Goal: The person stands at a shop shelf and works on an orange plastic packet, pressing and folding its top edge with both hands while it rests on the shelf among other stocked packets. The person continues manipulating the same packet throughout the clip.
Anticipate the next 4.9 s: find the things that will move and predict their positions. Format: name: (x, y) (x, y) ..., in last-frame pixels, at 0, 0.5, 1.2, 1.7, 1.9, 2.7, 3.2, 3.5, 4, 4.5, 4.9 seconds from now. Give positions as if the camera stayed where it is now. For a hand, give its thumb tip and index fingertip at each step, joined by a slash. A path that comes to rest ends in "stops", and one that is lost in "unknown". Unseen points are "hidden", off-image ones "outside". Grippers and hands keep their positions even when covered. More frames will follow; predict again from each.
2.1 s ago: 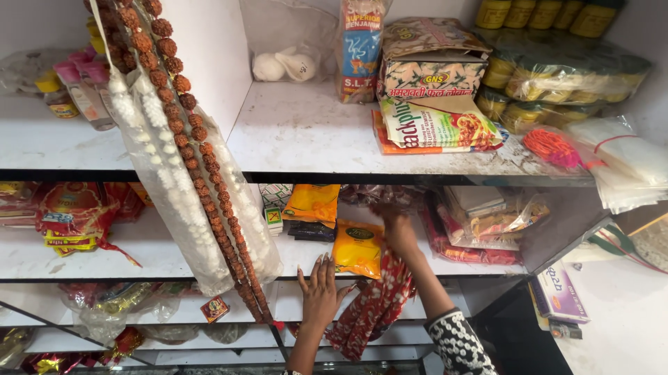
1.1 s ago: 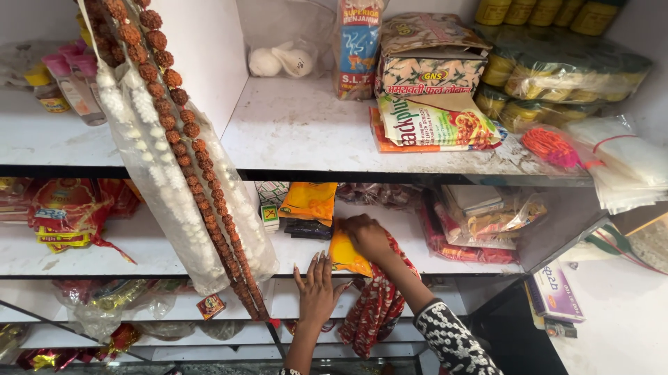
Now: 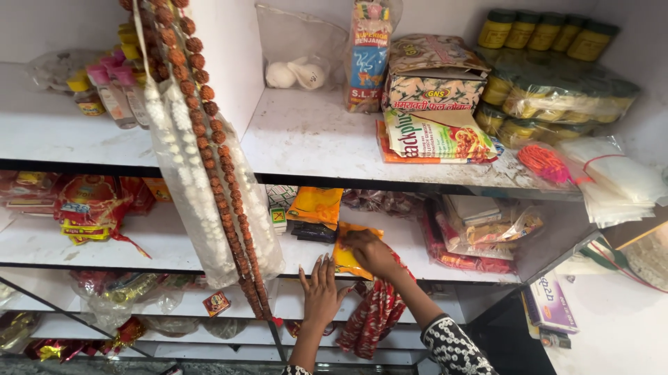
red floral cloth: (375, 305) (370, 308) (364, 308) (362, 313) stops
left hand: (351, 288)/(330, 258) (350, 292)/(332, 259) (348, 296)/(333, 260) (349, 296)/(333, 261) (349, 295)/(333, 261) (350, 296)/(332, 261) (350, 296)/(333, 262) (350, 296)/(333, 262) (350, 295)/(332, 261) (350, 298)/(336, 261) (353, 299)/(348, 263)
right hand: (355, 248)/(347, 244) (358, 239)/(354, 235) (364, 239)/(359, 232) (356, 241)/(353, 235) (347, 255)/(344, 250) (353, 248)/(349, 242) (358, 242)/(356, 238) (356, 241)/(355, 236) (355, 245)/(352, 238) (362, 239)/(364, 232) (358, 239)/(358, 232)

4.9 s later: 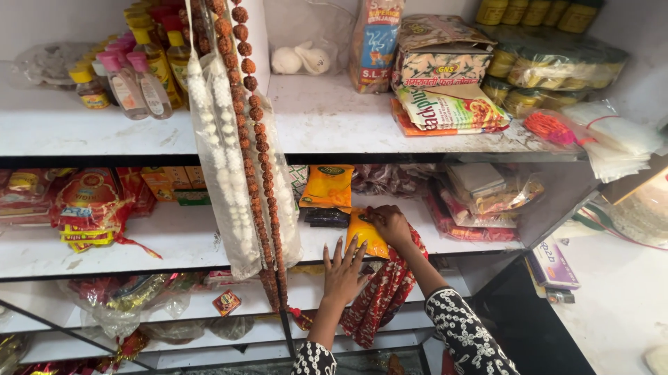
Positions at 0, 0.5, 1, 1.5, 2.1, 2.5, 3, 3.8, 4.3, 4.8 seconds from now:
right hand: (373, 217)/(371, 211) (377, 218)/(374, 210) (374, 236)/(370, 221) (374, 221)/(369, 216) (365, 217)/(363, 212) (382, 220)/(376, 217) (378, 245)/(373, 238) (370, 221)/(365, 212) (366, 225)/(363, 214) (366, 229)/(361, 224)

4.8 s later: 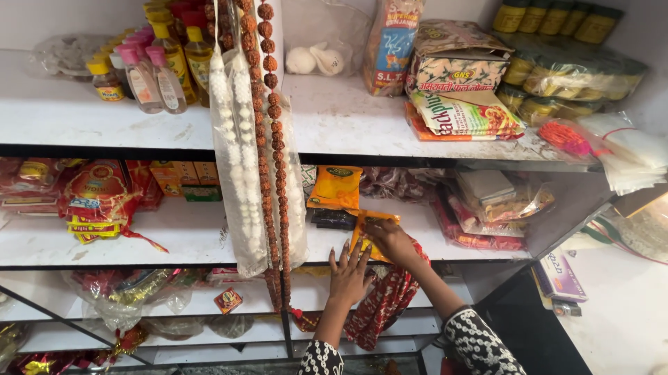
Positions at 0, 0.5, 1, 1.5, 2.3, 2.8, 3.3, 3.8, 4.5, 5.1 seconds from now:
right hand: (371, 231)/(366, 226) (379, 226)/(377, 224) (376, 238)/(369, 230) (377, 228)/(370, 221) (375, 222)/(373, 217) (363, 224)/(354, 221) (374, 216)/(373, 210) (381, 229)/(375, 224) (385, 256)/(380, 249) (373, 236)/(373, 230)

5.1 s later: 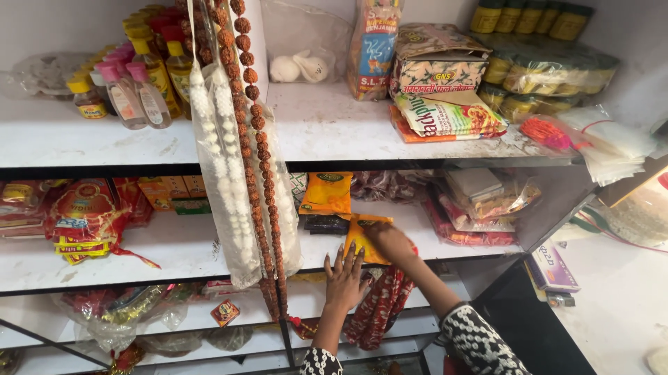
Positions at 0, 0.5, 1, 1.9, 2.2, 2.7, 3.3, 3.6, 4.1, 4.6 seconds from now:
right hand: (367, 237)/(367, 232) (364, 228)/(360, 223) (357, 234)/(348, 231) (359, 226)/(351, 221) (374, 232)/(365, 225) (384, 239)/(381, 233) (381, 244)/(379, 239) (379, 240)/(376, 233) (360, 230)/(355, 225) (363, 229)/(357, 225)

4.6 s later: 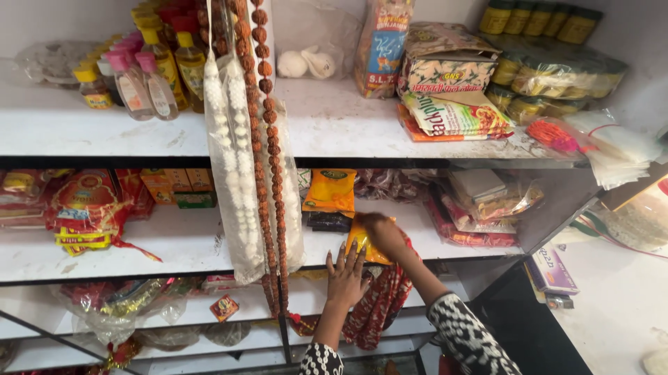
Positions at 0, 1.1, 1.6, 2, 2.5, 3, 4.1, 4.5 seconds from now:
right hand: (365, 226)/(360, 222) (377, 233)/(370, 232) (380, 233)/(374, 227) (377, 236)/(372, 230) (384, 225)/(378, 220) (380, 235)/(374, 229) (379, 231)/(375, 225) (375, 237)/(373, 233)

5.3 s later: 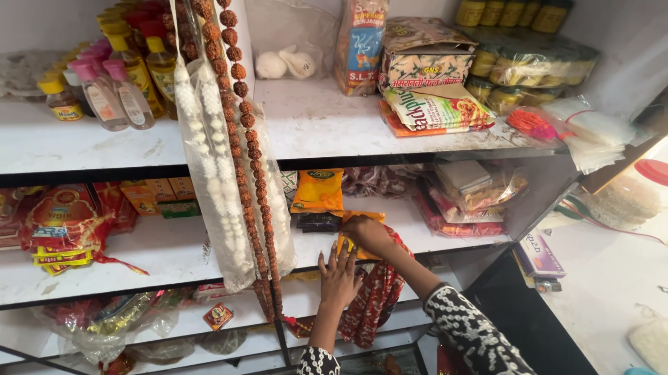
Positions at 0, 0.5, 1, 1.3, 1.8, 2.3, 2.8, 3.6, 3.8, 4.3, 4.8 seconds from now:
red floral cloth: (375, 292) (375, 292) (375, 294) (375, 295) (373, 294) (377, 294) (376, 301) (381, 297) (379, 301) (379, 302) (372, 313)
right hand: (346, 226)/(341, 225) (351, 221)/(344, 218) (349, 229)/(344, 228) (346, 231)/(342, 228) (348, 222)/(345, 219) (368, 231)/(353, 226) (368, 241)/(362, 235) (379, 235)/(370, 226) (377, 240)/(368, 232) (378, 247)/(371, 240) (372, 259)/(363, 253)

